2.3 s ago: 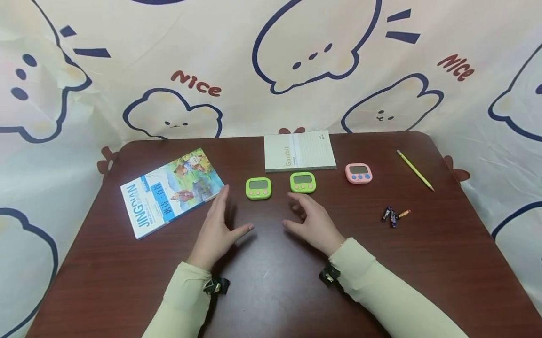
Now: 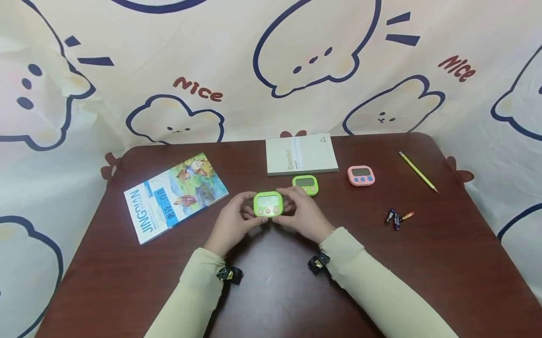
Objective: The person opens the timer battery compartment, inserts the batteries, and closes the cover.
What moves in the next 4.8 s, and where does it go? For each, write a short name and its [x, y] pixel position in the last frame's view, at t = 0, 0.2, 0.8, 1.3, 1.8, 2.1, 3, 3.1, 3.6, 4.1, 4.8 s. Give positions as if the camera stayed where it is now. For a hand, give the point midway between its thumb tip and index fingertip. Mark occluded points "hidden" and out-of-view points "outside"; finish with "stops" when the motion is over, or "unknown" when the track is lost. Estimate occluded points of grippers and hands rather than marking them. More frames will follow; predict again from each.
green digital timer: [268, 204] [276, 206] [297, 209] [302, 213] [304, 214] [299, 217] [297, 211] [297, 211] [297, 215] [296, 218] [303, 225]
left hand: [256, 207] [264, 209] [283, 212] [287, 216] [288, 217] [286, 219] [283, 218] [283, 218] [287, 214] [292, 219] [300, 225]
right hand: [269, 205] [278, 208] [298, 210] [302, 215] [304, 214] [301, 216] [302, 213] [303, 213] [303, 212] [300, 208] [297, 212]

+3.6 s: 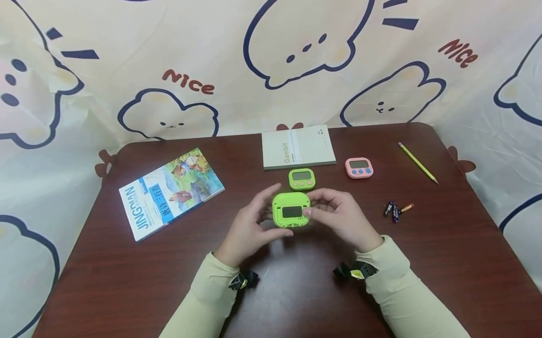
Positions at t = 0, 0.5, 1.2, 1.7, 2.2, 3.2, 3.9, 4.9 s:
green digital timer: [290, 210] [290, 213] [297, 220] [298, 219] [293, 216] [288, 212] stops
green battery cover: [290, 198] [289, 200] [295, 207] [296, 203] [310, 196] [327, 218] [326, 232] [326, 233]
left hand: [281, 209] [286, 214] [295, 221] [293, 220] [288, 216] [283, 213] stops
right hand: [298, 207] [294, 203] [292, 207] [294, 205] [311, 200] [326, 221] [323, 234] [373, 215]

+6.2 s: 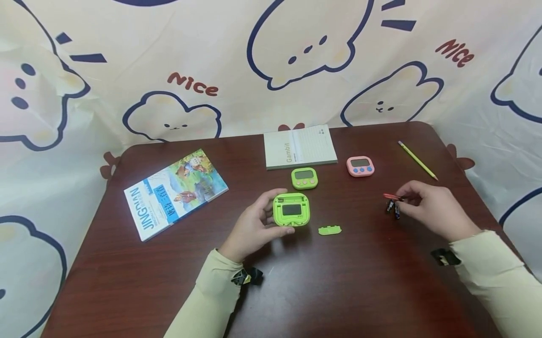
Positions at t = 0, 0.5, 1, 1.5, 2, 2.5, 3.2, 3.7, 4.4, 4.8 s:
green digital timer: [291, 209] [297, 213] stops
green battery cover: [329, 230] [329, 230] [329, 230] [329, 230] [329, 230] [329, 230] [329, 230] [329, 230] [330, 228] [323, 216]
orange battery: [393, 197] [341, 200] [308, 203] [299, 201] stops
left hand: [286, 211] [290, 214] stops
right hand: [392, 203] [341, 205] [308, 205] [307, 197] [304, 201] [305, 204] [311, 200] [319, 220] [323, 230] [319, 216]

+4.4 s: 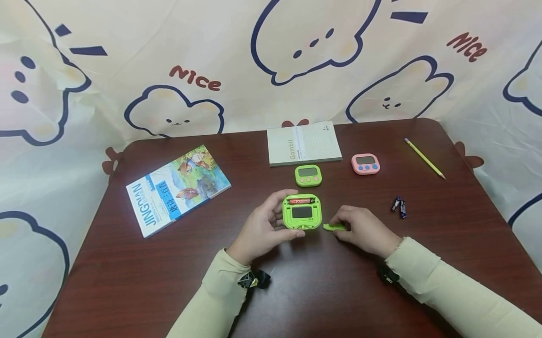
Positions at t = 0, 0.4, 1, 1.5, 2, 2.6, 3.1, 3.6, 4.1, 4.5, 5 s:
green battery cover: [335, 227] [328, 215] [321, 194] [304, 201] [299, 205] [299, 199] [299, 201] [299, 199] [303, 194] hidden hidden
left hand: [297, 213] [297, 214] [300, 220] [300, 221] [299, 218] [292, 213] [291, 216] [292, 214] [291, 210] [289, 212] [286, 210]
right hand: [327, 229] [324, 215] [320, 193] [303, 198] [299, 203] [298, 212] [299, 215] [298, 214] [304, 207] stops

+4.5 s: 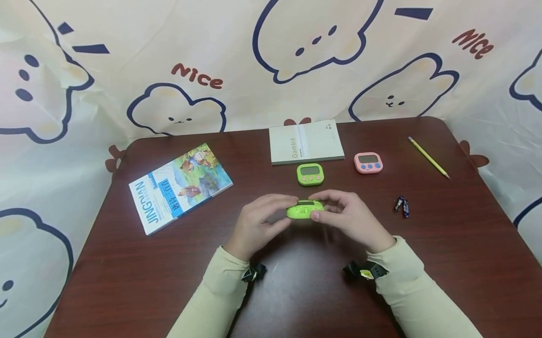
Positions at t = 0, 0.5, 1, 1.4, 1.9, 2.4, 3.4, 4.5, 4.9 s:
green digital timer: [305, 209] [301, 208] [302, 208] [303, 207] [304, 210] [304, 210] [291, 203] [260, 178] [258, 180]
left hand: [290, 211] [287, 209] [290, 211] [291, 209] [297, 212] [294, 211] [281, 204] [250, 180] [250, 182]
right hand: [305, 208] [303, 204] [301, 209] [302, 209] [305, 202] [306, 200] [291, 203] [261, 179] [261, 175]

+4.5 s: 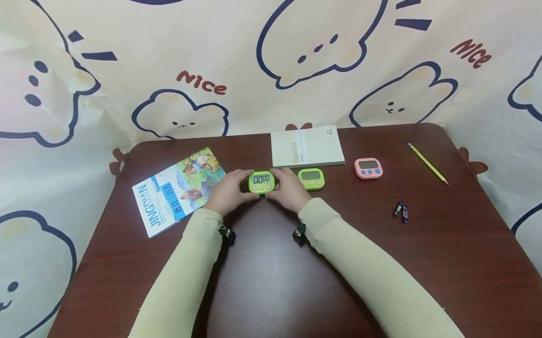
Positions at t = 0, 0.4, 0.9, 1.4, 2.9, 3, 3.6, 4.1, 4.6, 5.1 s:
green digital timer: [311, 178] [311, 178] [311, 178] [311, 178] [312, 179] [312, 179] [313, 181] [310, 190] [307, 203] [308, 208]
left hand: [252, 184] [251, 186] [252, 186] [250, 185] [299, 181] [299, 180] [300, 182] [296, 190] [292, 204] [293, 208]
right hand: [262, 182] [262, 179] [263, 179] [267, 180] [313, 179] [313, 179] [313, 181] [310, 189] [307, 203] [306, 208]

